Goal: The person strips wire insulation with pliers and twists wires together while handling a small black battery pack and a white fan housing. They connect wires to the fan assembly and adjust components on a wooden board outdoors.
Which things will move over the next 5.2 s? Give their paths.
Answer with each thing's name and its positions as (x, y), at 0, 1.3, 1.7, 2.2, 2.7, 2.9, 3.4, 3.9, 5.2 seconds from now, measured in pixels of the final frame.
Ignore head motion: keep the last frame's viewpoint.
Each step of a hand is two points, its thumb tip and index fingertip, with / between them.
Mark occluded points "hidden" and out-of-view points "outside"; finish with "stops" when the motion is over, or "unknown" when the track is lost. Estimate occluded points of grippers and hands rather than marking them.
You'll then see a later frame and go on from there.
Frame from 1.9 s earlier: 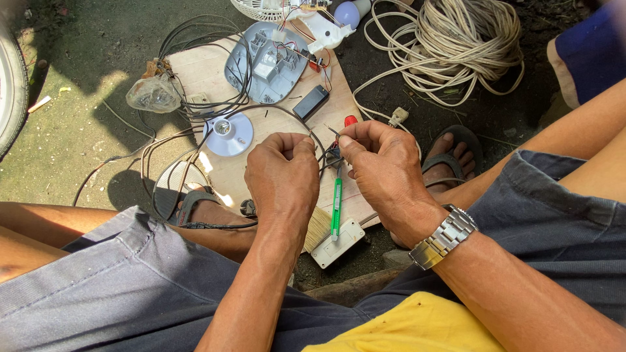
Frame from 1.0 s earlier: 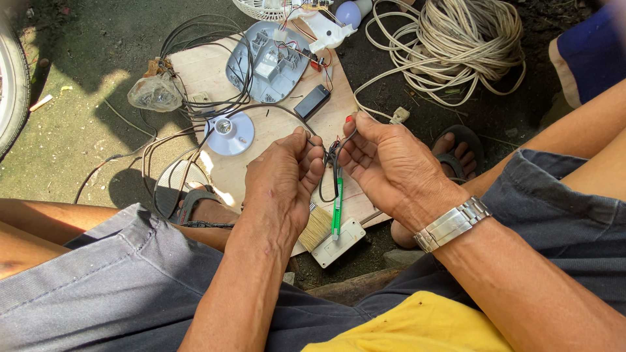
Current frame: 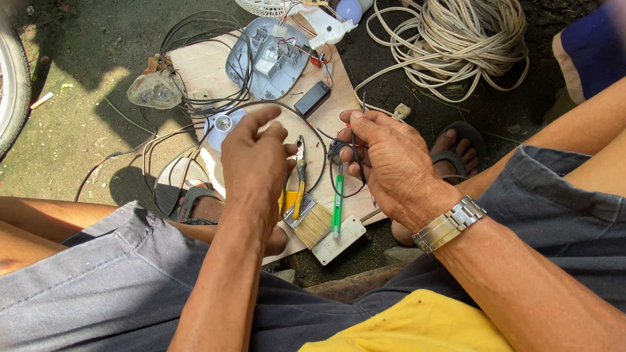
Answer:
black power cord: (352, 193) (351, 192) (349, 194) (347, 188) (335, 173) (328, 166) (324, 149) (332, 134) (318, 146)
white fan housing half with open grille: (291, 8) (291, 8) (291, 8) (291, 8) (291, 8) (291, 8) (291, 8) (291, 8) (268, 25)
small circuit board with wires: hidden hidden hidden (301, 1) (301, 1) (301, 1) (301, 1) hidden (272, 25)
left hand: (279, 119)/(283, 108) (324, 112)/(317, 119) (318, 110)/(310, 129) (305, 79)/(306, 110) (288, 64)/(296, 82) (288, 61)/(295, 76) (292, 61)/(299, 72) (299, 41)/(304, 53) (250, 80)/(256, 81)
right hand: (356, 117)/(344, 118) (334, 119)/(330, 137) (334, 118)/(329, 138) (348, 107)/(338, 119) (350, 73)/(344, 76) (344, 62)/(339, 66) (336, 50)/(333, 62) (339, 42)/(333, 53) (306, 73)/(302, 82)

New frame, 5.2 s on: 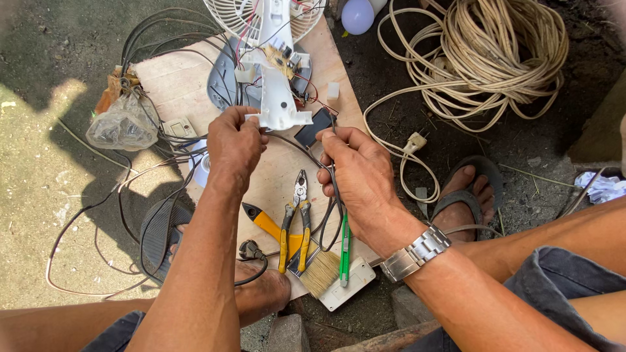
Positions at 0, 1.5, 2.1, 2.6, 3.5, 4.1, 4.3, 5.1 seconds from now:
black power cord: (337, 220) (306, 192) (301, 182) (300, 182) (299, 172) (299, 174) (299, 176) (291, 176)
white fan housing half with open grille: (274, 54) (271, 40) (283, 55) (284, 59) (299, 58) (301, 49) (302, 50) (292, 49)
small circuit board with wires: (281, 61) (282, 39) (289, 49) (289, 59) (302, 60) (286, 43) (276, 90) (252, 67)
left hand: (254, 117)/(259, 115) (265, 110)/(273, 103) (279, 127)/(286, 117) (276, 122)/(283, 122) (278, 2)/(267, 20) (272, 2)/(270, 1) (261, 25)/outside outside
right hand: (325, 137)/(319, 141) (325, 134)/(327, 127) (331, 109)/(328, 97) (327, 129)/(330, 115) (330, 134)/(334, 119) (328, 132)/(331, 112) (327, 133)/(329, 114) (334, 135)/(338, 107)

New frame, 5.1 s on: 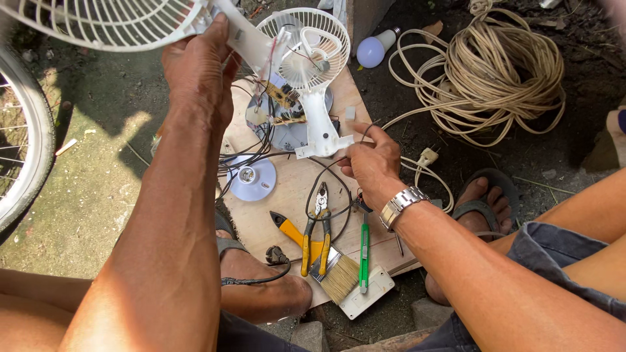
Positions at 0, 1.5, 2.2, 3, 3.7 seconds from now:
black power cord: (313, 191) (355, 179) (362, 201) (380, 194) (386, 194)
white fan housing half with round hub: (166, 12) (127, 42) (186, 24) (179, 40) (232, 62)
small circuit board with wires: (281, 96) (297, 86) (334, 93) (320, 111) (337, 130)
left hand: (221, 19)/(217, 18) (223, 61)/(224, 63) (258, 49)/(274, 54) (238, 64)/(256, 67) (274, 80)/(278, 79)
right hand: (350, 153)/(354, 129) (376, 80)/(375, 89) (319, 126)/(323, 121) (332, 114)/(327, 122) (338, 114)/(338, 126)

